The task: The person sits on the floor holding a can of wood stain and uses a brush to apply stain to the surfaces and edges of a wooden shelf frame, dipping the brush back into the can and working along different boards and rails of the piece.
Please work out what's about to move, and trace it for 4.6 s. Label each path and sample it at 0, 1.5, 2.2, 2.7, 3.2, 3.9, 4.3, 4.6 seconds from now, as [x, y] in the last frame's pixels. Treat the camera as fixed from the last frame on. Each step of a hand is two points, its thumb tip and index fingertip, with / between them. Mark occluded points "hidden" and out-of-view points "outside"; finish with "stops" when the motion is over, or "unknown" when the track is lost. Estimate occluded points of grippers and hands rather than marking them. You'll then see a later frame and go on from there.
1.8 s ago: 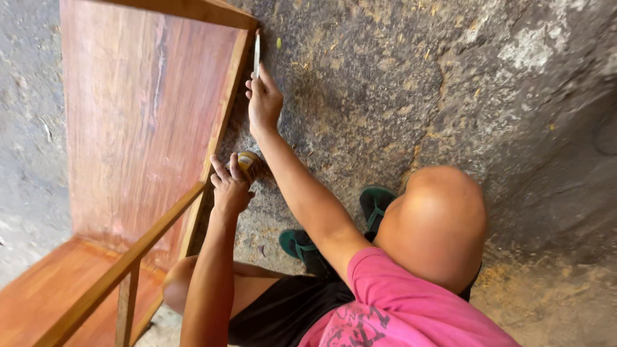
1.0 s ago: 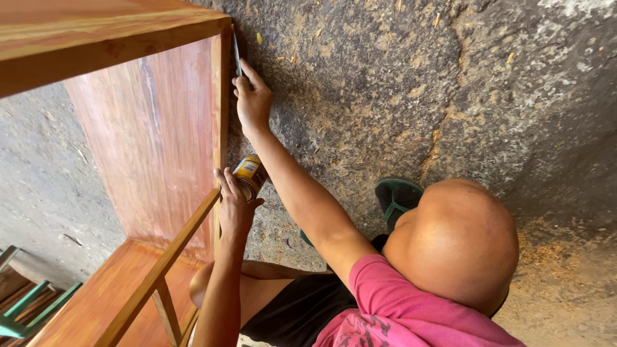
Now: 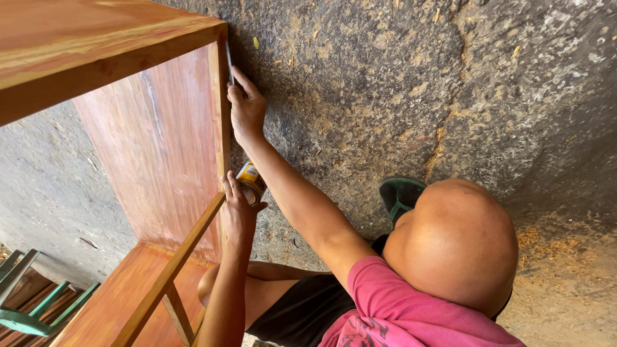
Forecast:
metal knife blade: [229, 66] [231, 73] [224, 66] [233, 65] [227, 69] [220, 70] [226, 78] [218, 86]

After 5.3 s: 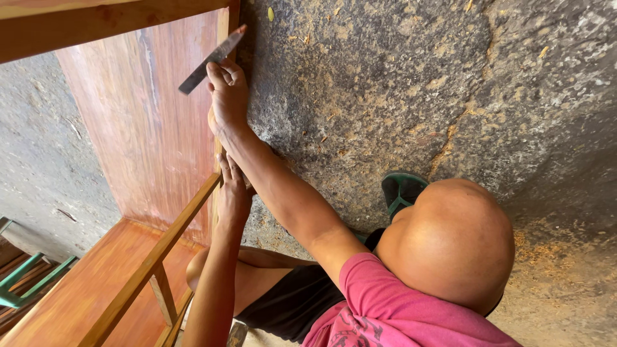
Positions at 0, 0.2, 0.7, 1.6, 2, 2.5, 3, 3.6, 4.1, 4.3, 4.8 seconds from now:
metal knife blade: [213, 60] [197, 56] [187, 31] [224, 57] [185, 27] [207, 103] [191, 184] [203, 170] [207, 147] [206, 173] [204, 251]
small yellow can of wood stain: [248, 176] [248, 177] [249, 182] [254, 159] [260, 147] [259, 151] [247, 155] [244, 148] [239, 147] [247, 162] [242, 239]
round metal can lid: hidden hidden hidden [249, 165] [254, 152] [248, 154] [242, 156] [241, 149] [237, 149] [245, 163] [242, 240]
left hand: [242, 185]/[225, 153] [246, 185]/[226, 154] [247, 186]/[228, 152] [265, 183]/[232, 143] [268, 166]/[237, 131] [251, 147]/[235, 125] [245, 149]/[229, 128] [246, 143]/[230, 125] [241, 145]/[230, 128] [252, 155]/[238, 147] [258, 240]/[231, 238]
right hand: [208, 51]/[214, 45] [195, 44]/[201, 39] [184, 15]/[192, 12] [224, 54]/[226, 45] [176, 12]/outside [220, 121]/[213, 100] [194, 195]/[193, 180] [194, 174]/[190, 161] [192, 150]/[193, 139] [194, 176]/[192, 166] [217, 254]/[201, 248]

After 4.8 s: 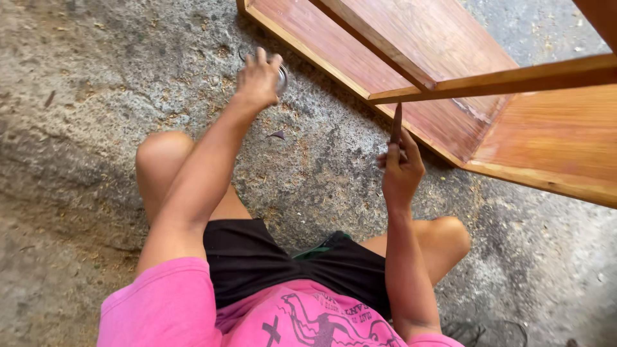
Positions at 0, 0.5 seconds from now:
metal knife blade: [396, 130] [393, 77]
left hand: [274, 105]/[274, 61] [277, 94]/[279, 46]
right hand: [393, 145]/[399, 129] [377, 95]/[392, 73]

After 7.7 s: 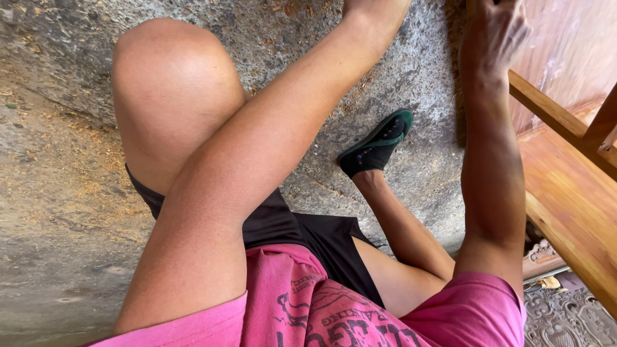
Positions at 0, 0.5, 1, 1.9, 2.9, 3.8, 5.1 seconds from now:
metal knife blade: hidden hidden [483, 3] [569, 81] [564, 96] [530, 259] outside
right hand: [497, 2]/outside outside [484, 10]/outside [508, 92]/[583, 88] [533, 115]/[573, 97] [509, 277]/[546, 256] outside

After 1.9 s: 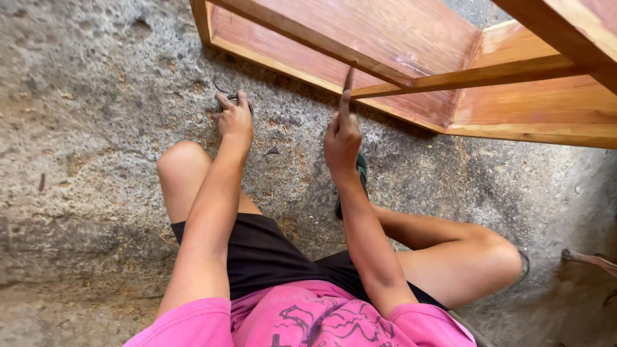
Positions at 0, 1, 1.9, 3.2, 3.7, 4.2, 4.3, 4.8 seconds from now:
metal knife blade: [347, 87] [352, 93] [391, 177] [221, 98] [251, 102] [270, 116] [270, 117] [253, 128]
small yellow can of wood stain: [235, 108] [231, 105] [229, 105] [219, 125] [210, 135] [217, 132] [217, 133] [210, 137]
round metal can lid: [235, 105] [232, 101] [229, 101] [217, 131] [209, 134] [218, 131] [217, 132] [211, 136]
left hand: [236, 115]/[237, 89] [236, 109]/[235, 85] [238, 106]/[235, 86] [230, 147]/[215, 115] [215, 150]/[201, 114] [216, 133]/[208, 110] [214, 136]/[208, 110] [222, 142]/[195, 114]
right hand: [336, 112]/[349, 86] [352, 110]/[358, 89] [392, 196]/[400, 168] [243, 118]/[233, 103] [266, 111]/[256, 95] [273, 125]/[268, 107] [270, 126]/[266, 105] [260, 138]/[249, 119]

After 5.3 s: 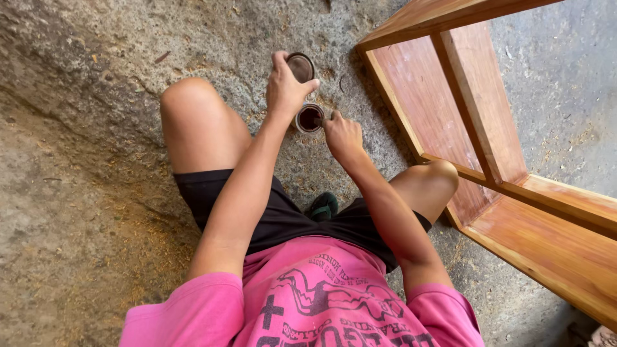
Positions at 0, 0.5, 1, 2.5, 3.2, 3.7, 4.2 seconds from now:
metal knife blade: [322, 121] [339, 129] [358, 138] [415, 53] [421, 54] [417, 56] [426, 54]
round metal can lid: [299, 68] [300, 71] [306, 78] [304, 108] stops
left hand: [317, 83]/[285, 54] [318, 84]/[285, 60] [319, 93]/[295, 58] [299, 118]/[319, 101] [292, 123]/[316, 101] [295, 117]/[318, 99] [295, 119]/[318, 99]
right hand: [332, 127]/[324, 123] [318, 122]/[320, 124] [364, 155]/[366, 139] [399, 69]/[407, 55] [405, 70]/[419, 53] stops

